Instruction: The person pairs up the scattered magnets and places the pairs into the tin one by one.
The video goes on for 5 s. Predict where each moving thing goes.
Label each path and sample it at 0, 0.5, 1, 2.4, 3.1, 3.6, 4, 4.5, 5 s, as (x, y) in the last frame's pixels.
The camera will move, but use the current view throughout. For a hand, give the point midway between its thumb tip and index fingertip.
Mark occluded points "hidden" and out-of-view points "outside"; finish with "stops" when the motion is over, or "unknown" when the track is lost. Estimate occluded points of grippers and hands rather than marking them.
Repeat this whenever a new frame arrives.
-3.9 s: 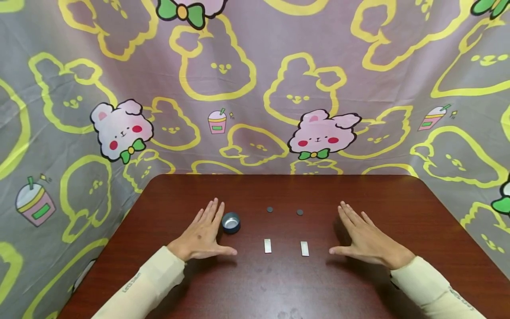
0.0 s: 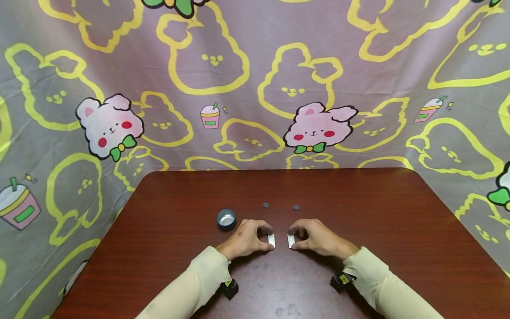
silver rectangular magnet: (272, 240) (273, 240) (278, 240) (281, 236) (286, 234) (283, 230) (280, 223) (274, 217) (262, 214)
silver rectangular magnet: (291, 241) (288, 240) (284, 240) (288, 238) (289, 239) (286, 235) (283, 229) (276, 224) (264, 221)
left hand: (274, 241) (276, 240) (280, 241) (220, 218) (227, 218) (226, 220) (229, 221) (233, 224) (233, 225)
right hand: (290, 242) (286, 241) (282, 241) (285, 239) (287, 235) (286, 231) (284, 224) (278, 219) (266, 216)

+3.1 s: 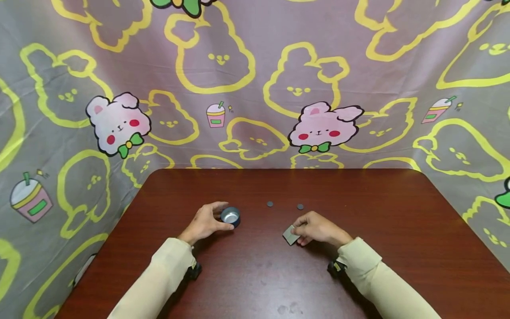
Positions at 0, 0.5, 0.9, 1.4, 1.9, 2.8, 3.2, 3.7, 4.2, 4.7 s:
silver rectangular magnet: (289, 233) (287, 229) (284, 222) (278, 216) (266, 213) (248, 211) (243, 214) (237, 213) (234, 215) (235, 219)
silver rectangular magnet: (292, 237) (290, 234) (286, 228) (280, 222) (267, 219) (249, 218) (244, 219) (237, 220) stops
right hand: (290, 234) (289, 230) (288, 223) (282, 218) (270, 214) (250, 214) (245, 216) (239, 215) (236, 217) (243, 215)

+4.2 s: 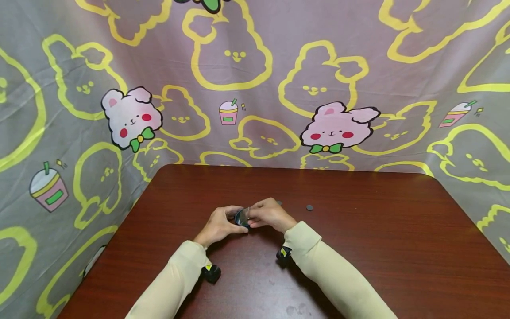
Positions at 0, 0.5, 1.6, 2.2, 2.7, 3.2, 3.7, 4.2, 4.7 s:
dark round disc magnet: (280, 203) (280, 203) (280, 203) (280, 203) (281, 204) (286, 209) (289, 210) stops
dark round disc magnet: (309, 207) (309, 207) hidden (310, 207) (309, 208) (303, 209) (298, 210) stops
left hand: (246, 221) (246, 221) (272, 203) (279, 202) (280, 204) (286, 207) (290, 209) (291, 209) (286, 205)
right hand: (246, 215) (253, 214) (304, 209) (315, 210) (311, 210) (305, 211) (301, 212) stops

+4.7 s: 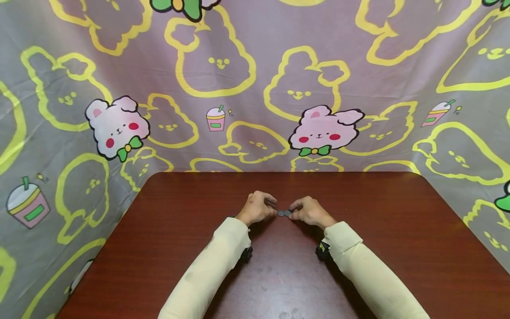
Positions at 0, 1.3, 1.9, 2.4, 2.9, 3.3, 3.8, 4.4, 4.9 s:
dark round disc magnet: (281, 214) (281, 213) (282, 215) (283, 215) (283, 215) (280, 216) (269, 216) (257, 215) (250, 217)
dark round disc magnet: (287, 213) (286, 213) (287, 212) (288, 212) (286, 213) (283, 212) (271, 212) (260, 211) (252, 212)
left hand: (277, 208) (239, 223) stops
right hand: (290, 215) (287, 215) (286, 211) (286, 212) (285, 214) (282, 213) (271, 210) (260, 211) (252, 213)

